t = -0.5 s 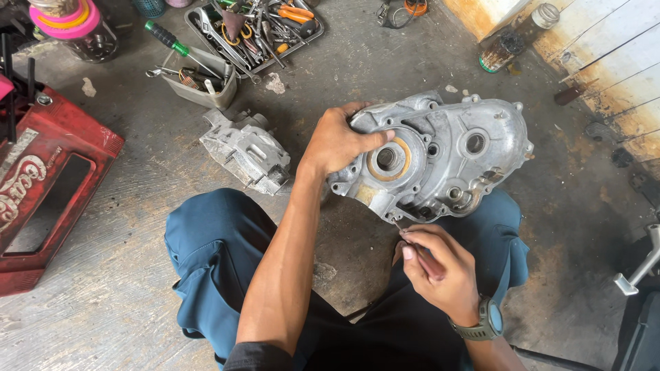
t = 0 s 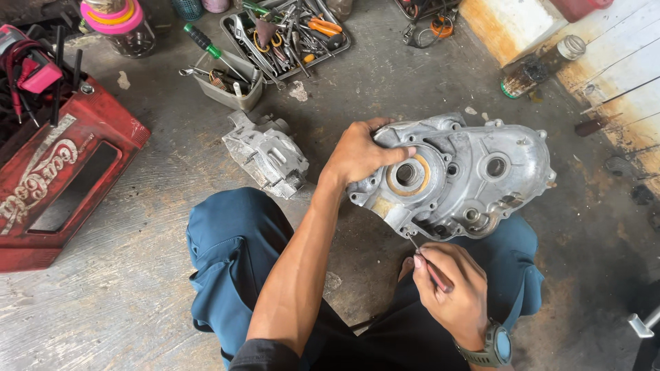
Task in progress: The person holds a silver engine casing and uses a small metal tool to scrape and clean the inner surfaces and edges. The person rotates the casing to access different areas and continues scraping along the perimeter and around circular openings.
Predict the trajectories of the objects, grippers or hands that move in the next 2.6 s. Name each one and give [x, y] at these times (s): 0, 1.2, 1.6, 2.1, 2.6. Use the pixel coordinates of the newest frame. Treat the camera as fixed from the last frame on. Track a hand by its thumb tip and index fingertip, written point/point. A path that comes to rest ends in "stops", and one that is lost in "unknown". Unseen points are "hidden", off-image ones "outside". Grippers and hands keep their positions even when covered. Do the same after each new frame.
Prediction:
small metal scraper with reddish-brown handle: [431, 267] [438, 267] [429, 261] [433, 258] [443, 250]
right hand: [417, 257]/[421, 254] [425, 259]/[427, 254] [414, 254]/[415, 247] [419, 258]/[422, 255] [429, 245]/[427, 244]

